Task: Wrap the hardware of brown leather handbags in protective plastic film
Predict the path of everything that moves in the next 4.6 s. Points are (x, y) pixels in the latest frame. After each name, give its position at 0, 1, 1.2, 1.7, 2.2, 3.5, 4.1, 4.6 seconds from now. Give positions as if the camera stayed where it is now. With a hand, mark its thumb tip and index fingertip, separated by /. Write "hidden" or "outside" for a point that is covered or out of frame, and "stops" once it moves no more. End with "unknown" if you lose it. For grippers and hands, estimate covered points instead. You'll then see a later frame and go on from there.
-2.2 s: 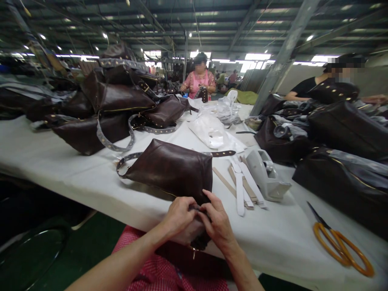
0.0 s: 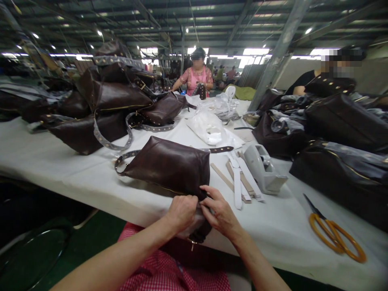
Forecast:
brown leather handbag with studded strap: (172, 168) (173, 167) (172, 167) (171, 167) (172, 165) (164, 166) (164, 167) (169, 166)
clear protective plastic film: (195, 219) (187, 214) (187, 215) (186, 210) (193, 210) (187, 212) (187, 214) (194, 214)
piece of clear adhesive tape: hidden hidden hidden hidden hidden (276, 156) (277, 163) (255, 193)
left hand: (194, 208)/(194, 207) (184, 206)/(184, 203) (185, 215)/(186, 210) (171, 209)/(177, 214) (195, 200)/(192, 205) (197, 203)/(193, 203) (198, 203)/(193, 203) (197, 207)/(195, 207)
right hand: (204, 205)/(200, 209) (201, 201)/(197, 203) (201, 201)/(198, 202) (201, 201)/(197, 202) (201, 201)/(197, 201) (277, 161)/(271, 162) (279, 164)/(281, 169) (253, 195)/(256, 201)

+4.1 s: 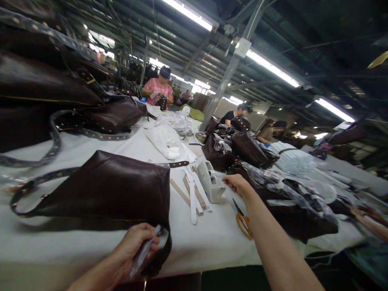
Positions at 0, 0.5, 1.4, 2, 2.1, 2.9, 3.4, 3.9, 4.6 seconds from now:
brown leather handbag with studded strap: (116, 192) (124, 189) stops
clear protective plastic film: (145, 250) (153, 247) (153, 242) (148, 248) (148, 248) (152, 246) (153, 241) (155, 241) (154, 245)
piece of clear adhesive tape: (221, 178) (209, 209) (157, 233) (156, 236) (156, 235) (156, 236) (157, 234) (157, 235) hidden
left hand: (158, 231)/(153, 232) (157, 237)/(155, 237) (154, 239)/(157, 239) (155, 236)/(157, 231) (154, 237)/(156, 231) (157, 235)/(156, 234) (158, 235)/(150, 231) (152, 238)/(153, 236) (155, 236)/(156, 235)
right hand: (222, 179)/(223, 183) (208, 211)/(210, 216) (163, 231)/(161, 240) (165, 237)/(159, 238) (164, 235)/(160, 236) (156, 237)/(160, 241) (162, 234)/(166, 248) (166, 230)/(159, 242) (169, 235)/(163, 227)

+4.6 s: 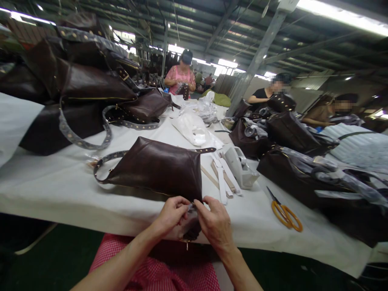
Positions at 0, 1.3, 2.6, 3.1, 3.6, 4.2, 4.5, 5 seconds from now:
brown leather handbag with studded strap: (161, 169) (161, 169) (167, 176) (176, 168) (171, 160) (168, 148) (181, 149) (192, 142)
left hand: (190, 207)/(190, 207) (190, 207)/(187, 210) (100, 165)/(100, 170) (122, 140)/(120, 139) (144, 139)/(148, 135) (145, 146)/(156, 143) (178, 119)/(178, 126) (207, 107)/(208, 113)
right hand: (202, 208)/(196, 201) (196, 203)/(191, 203) unknown

